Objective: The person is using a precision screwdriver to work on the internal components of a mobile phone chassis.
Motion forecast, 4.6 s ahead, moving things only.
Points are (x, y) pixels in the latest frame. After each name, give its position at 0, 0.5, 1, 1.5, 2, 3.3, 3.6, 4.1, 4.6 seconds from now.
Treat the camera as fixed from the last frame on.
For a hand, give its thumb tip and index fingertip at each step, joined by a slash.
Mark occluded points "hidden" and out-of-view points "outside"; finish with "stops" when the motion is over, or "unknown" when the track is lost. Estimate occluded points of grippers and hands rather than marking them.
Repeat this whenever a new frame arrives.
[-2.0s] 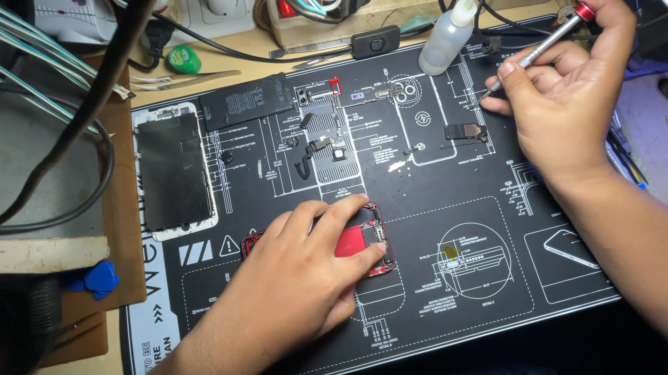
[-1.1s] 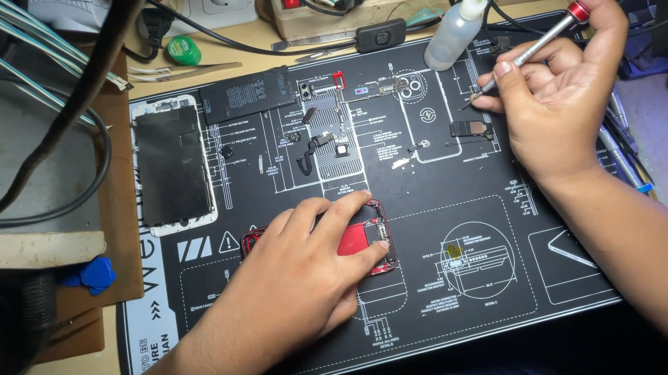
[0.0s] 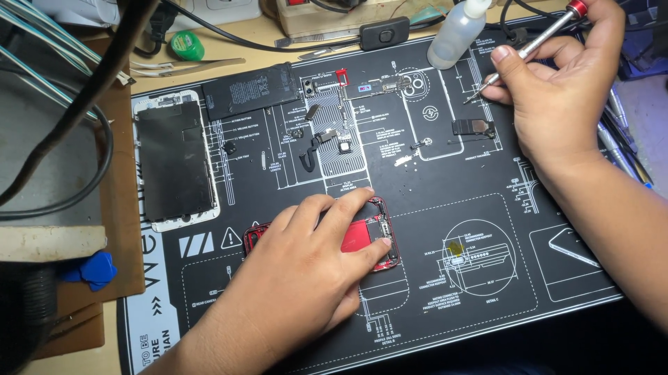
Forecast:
silver precision screwdriver with red cap: (525, 51) (528, 52) (529, 51) (547, 68) (446, 221) (432, 226) (456, 201) (437, 176) (434, 172)
right hand: (501, 49)/(572, 10) (505, 49)/(576, 9) (505, 48)/(578, 7) (513, 71)/(640, 18) (416, 240)/(476, 208) (406, 243)/(450, 220) (429, 214)/(492, 181) (423, 193)/(461, 144) (425, 187)/(461, 132)

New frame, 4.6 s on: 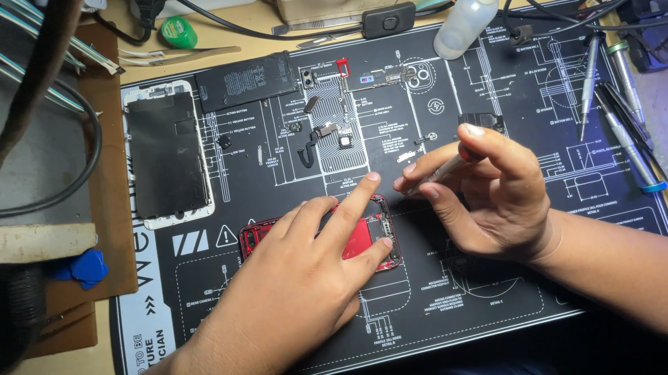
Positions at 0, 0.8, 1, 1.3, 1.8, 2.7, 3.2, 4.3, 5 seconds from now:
silver precision screwdriver with red cap: (438, 173) (450, 252) (444, 246) (439, 241) (432, 241) (413, 236) (406, 236) (412, 239) (414, 242)
left hand: (346, 285)/(380, 243) (348, 280)/(384, 239) (351, 282)/(380, 243) (351, 281)/(378, 247) (348, 283)/(368, 251) (362, 268)/(378, 250) (367, 268)/(377, 249) (353, 273)/(388, 243) (358, 299)/(384, 253)
right hand: (429, 187)/(469, 131) (433, 255)/(427, 247) (425, 253)/(433, 244) (445, 248)/(409, 237) (422, 247)/(425, 240) (406, 253)/(421, 245) (402, 252)/(417, 241) (413, 255)/(426, 245) (415, 253)/(418, 252)

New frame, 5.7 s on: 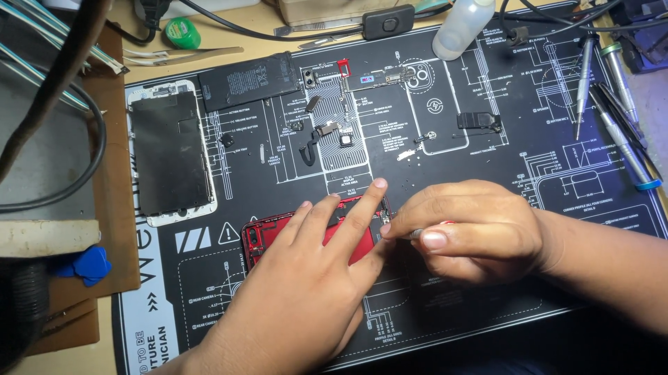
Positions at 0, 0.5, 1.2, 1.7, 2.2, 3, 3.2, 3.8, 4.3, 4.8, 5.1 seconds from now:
silver precision screwdriver with red cap: (416, 233) (411, 236) (409, 238) (417, 235) (510, 174) (522, 167) (469, 181) (425, 184) (590, 79) (516, 105) (528, 92)
left hand: (351, 295)/(384, 241) (355, 297)/(385, 244) (332, 299)/(386, 228) (311, 292)/(341, 206) (320, 290)/(324, 219) (318, 295)/(321, 225) (315, 290)/(327, 214) (312, 290)/(333, 203) (313, 294)/(335, 185) stops
right hand: (432, 254)/(419, 242) (426, 255)/(412, 243) (421, 252)/(414, 242) (417, 242)/(428, 234) (486, 180)/(587, 163) (497, 176)/(606, 155) (451, 193)/(525, 161) (413, 199)/(451, 166) (580, 85)/(543, 90) (481, 122)/(483, 124) (486, 115)/(495, 125)

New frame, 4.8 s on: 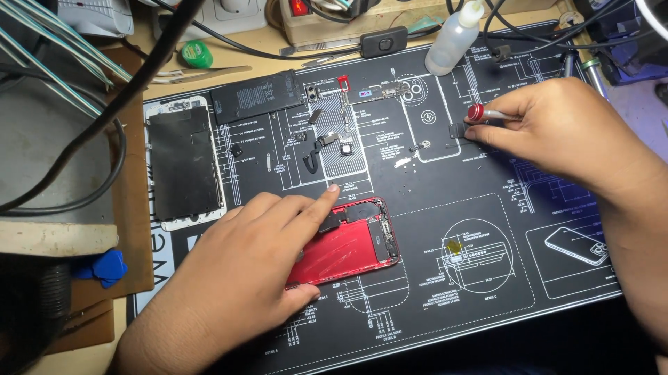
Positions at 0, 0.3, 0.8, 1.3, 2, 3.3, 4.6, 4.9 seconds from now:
silver precision screwdriver with red cap: (503, 117) (514, 105) (565, 96) (436, 190) (403, 180) (410, 183) stops
small black speaker module: (463, 130) (466, 129) (486, 117) (385, 227) (358, 215) (358, 216) (364, 214) (365, 213)
left hand: (315, 293)/(336, 189) (314, 293)/(335, 188) (354, 275)/(334, 198) (334, 217)/(336, 212) (351, 211)/(346, 203) (345, 214)/(352, 207) (351, 224)/(359, 208) (353, 223)/(360, 207)
right hand: (471, 133)/(474, 134) (476, 127)/(485, 135) (493, 105)/(500, 95) (402, 225)/(388, 217) (373, 208)/(362, 206) (379, 207)/(395, 211) (389, 203)/(379, 205) (389, 205)/(385, 209)

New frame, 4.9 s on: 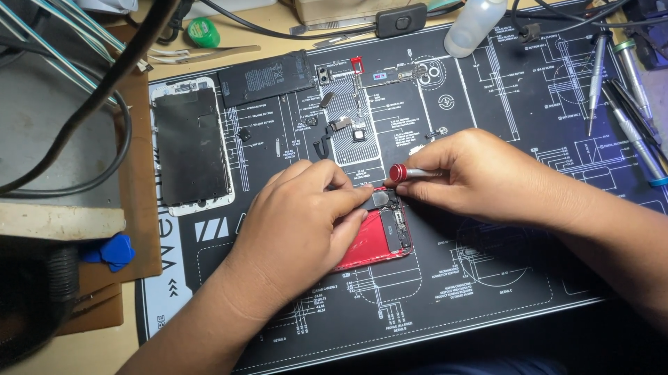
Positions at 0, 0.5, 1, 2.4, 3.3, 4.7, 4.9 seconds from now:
silver precision screwdriver with red cap: (426, 173) (425, 169) (420, 175) (420, 178) (419, 189) (426, 218) (455, 190)
red phone chassis: (337, 233) (336, 233) (337, 232) (337, 235) (339, 235) (342, 246) (346, 246)
small black speaker module: (376, 199) (376, 199) (376, 198) (376, 198) (376, 201) (383, 211) (385, 213)
left hand: (362, 209)/(370, 193) (369, 203)/(365, 203) (370, 212)/(371, 207) (363, 193)/(363, 193) (366, 200)/(357, 198) (371, 211)/(373, 206) (370, 211)/(372, 209)
right hand: (401, 192)/(395, 196) (397, 193)/(385, 188) (388, 197)/(438, 197) (393, 196)/(436, 195) (401, 201)/(408, 191) (416, 269)/(398, 193) (436, 242)/(410, 176)

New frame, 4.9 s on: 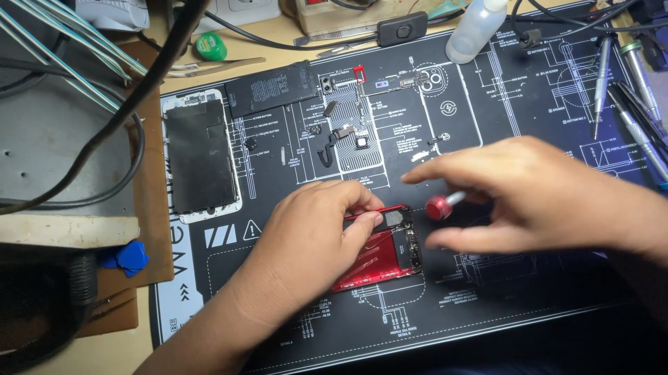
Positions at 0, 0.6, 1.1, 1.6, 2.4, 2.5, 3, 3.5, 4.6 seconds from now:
silver precision screwdriver with red cap: (456, 198) (635, 96) (661, 71) (640, 72) (617, 79) (613, 82) (605, 82) (604, 80) (465, 204)
left hand: (373, 219)/(375, 216) (377, 218)/(386, 216) (378, 220)/(388, 215) (379, 219)/(387, 212) (377, 219)/(386, 210) (378, 219)/(386, 210) (376, 221)/(387, 211) (377, 220)/(385, 211) (378, 219)/(391, 209)
right hand: (438, 249)/(412, 184) outside/(637, 63) (623, 61)/(630, 62) (605, 61)/(613, 67) (578, 66)/outside (570, 70)/outside (565, 72)/outside (566, 70)/outside (431, 220)/(494, 200)

